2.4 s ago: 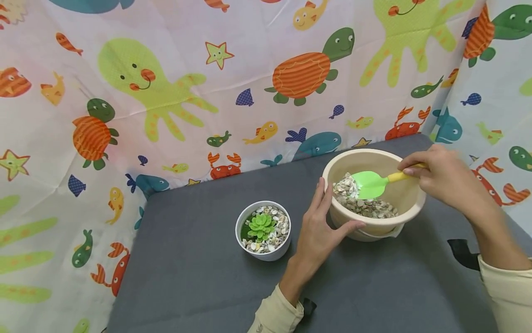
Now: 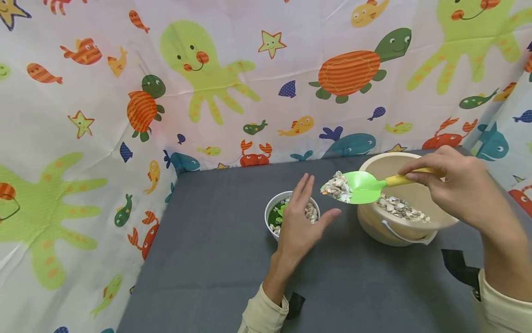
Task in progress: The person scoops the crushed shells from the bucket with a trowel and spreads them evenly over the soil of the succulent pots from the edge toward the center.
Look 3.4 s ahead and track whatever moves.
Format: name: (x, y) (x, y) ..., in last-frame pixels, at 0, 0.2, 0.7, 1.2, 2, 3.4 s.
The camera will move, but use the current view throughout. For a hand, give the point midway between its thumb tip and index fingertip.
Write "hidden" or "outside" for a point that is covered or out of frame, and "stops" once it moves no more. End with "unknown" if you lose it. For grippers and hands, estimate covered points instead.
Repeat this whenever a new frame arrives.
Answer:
green trowel with yellow handle: (377, 185) (370, 187) (356, 190) (337, 197) (310, 203) (286, 194)
scoopful of crushed shells: (337, 187) (331, 189) (318, 195) (302, 203) (283, 213) hidden
left hand: (327, 193) (322, 194) (303, 201) (287, 207) (279, 213) (281, 217)
right hand: (407, 176) (398, 177) (377, 181) (356, 187) (327, 194) (301, 187)

